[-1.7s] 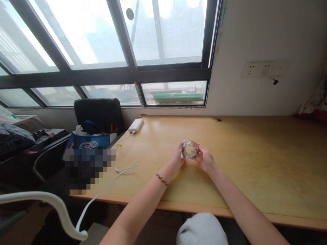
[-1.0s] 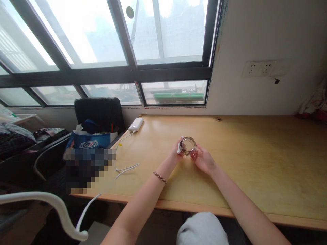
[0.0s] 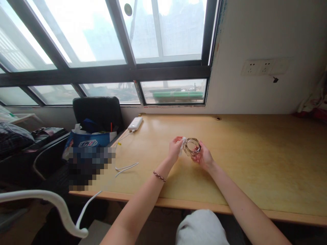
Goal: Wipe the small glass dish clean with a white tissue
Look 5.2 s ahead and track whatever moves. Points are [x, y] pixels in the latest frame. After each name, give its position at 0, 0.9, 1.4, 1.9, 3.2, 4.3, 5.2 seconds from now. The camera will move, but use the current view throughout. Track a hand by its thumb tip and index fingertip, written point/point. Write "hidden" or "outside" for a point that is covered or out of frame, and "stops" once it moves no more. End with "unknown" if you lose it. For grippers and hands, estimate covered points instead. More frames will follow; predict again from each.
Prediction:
small clear glass dish: [192, 147] [195, 146] [192, 144] [191, 143] [193, 141] [198, 143] [246, 132]
white tissue: [183, 144] [200, 153] [195, 146] [191, 143] hidden [186, 151] [188, 150]
left hand: [186, 139]/[186, 139] [199, 153]/[199, 156] [198, 151]/[197, 153] [190, 144]/[189, 146] unknown
right hand: [200, 142]/[197, 149] [203, 142]/[199, 147] [200, 143]/[198, 148] [193, 146]/[192, 148] [201, 142]/[198, 145] [191, 150]/[192, 147] [243, 136]/[242, 136]

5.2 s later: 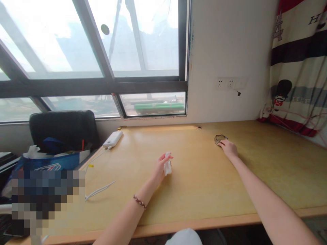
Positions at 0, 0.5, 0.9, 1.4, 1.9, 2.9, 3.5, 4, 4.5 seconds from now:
white tissue: [168, 165] [168, 163] [173, 159] [180, 164] [179, 162] [179, 174] [182, 168] [179, 162] [178, 162]
left hand: [170, 156]/[171, 154] [168, 157]/[169, 154] [174, 160]/[175, 157] [176, 161]/[177, 160] [174, 158]/[176, 158] [175, 162]/[175, 165] [176, 164]/[177, 162] [174, 162]/[175, 158] [175, 161]/[177, 160]
right hand: [219, 143]/[219, 143] [218, 142]/[220, 141] [175, 162]/[175, 158] [185, 156]/[185, 156] [183, 161]/[183, 156] [185, 160]/[182, 160] [188, 156]/[189, 155] [186, 158]/[187, 153] [185, 158]/[182, 159]

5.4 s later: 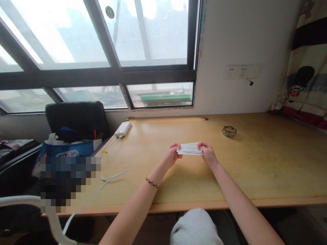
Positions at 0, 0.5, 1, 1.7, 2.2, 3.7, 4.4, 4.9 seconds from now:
white tissue: [190, 149] [192, 151] [191, 155] [189, 159] [182, 145] [186, 148] [191, 148] [192, 147]
left hand: [180, 150]/[179, 150] [180, 152]/[183, 152] [185, 148]/[188, 150] [187, 154]/[187, 158] [180, 144]/[180, 147] [189, 153]/[191, 152] [191, 157]/[192, 159] [192, 156]/[193, 159]
right hand: [200, 148]/[200, 150] [200, 145]/[202, 149] [196, 148]/[201, 149] [190, 152]/[190, 153] [197, 144]/[195, 141] [191, 152]/[184, 148] [201, 141]/[199, 135] [194, 147]/[197, 139]

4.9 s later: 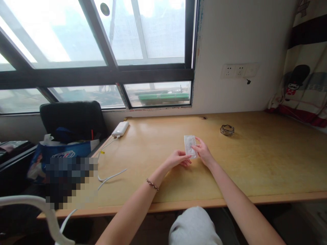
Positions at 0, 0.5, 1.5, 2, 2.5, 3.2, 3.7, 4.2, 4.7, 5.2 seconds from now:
white tissue: [190, 146] [184, 143] [184, 144] [189, 143] [240, 153] [237, 148] stops
left hand: [191, 155]/[191, 158] [179, 145]/[178, 144] [181, 147]/[182, 142] [181, 148]/[182, 143] [185, 151]/[185, 146] [186, 150]/[188, 147] [182, 147]/[183, 140] [186, 153]/[188, 151] stops
right hand: [192, 146]/[195, 138] [192, 146]/[194, 139] [188, 148]/[185, 142] [201, 144]/[199, 136] [236, 163]/[232, 152] [213, 153]/[213, 143] [178, 153]/[175, 142] [176, 155]/[171, 151] stops

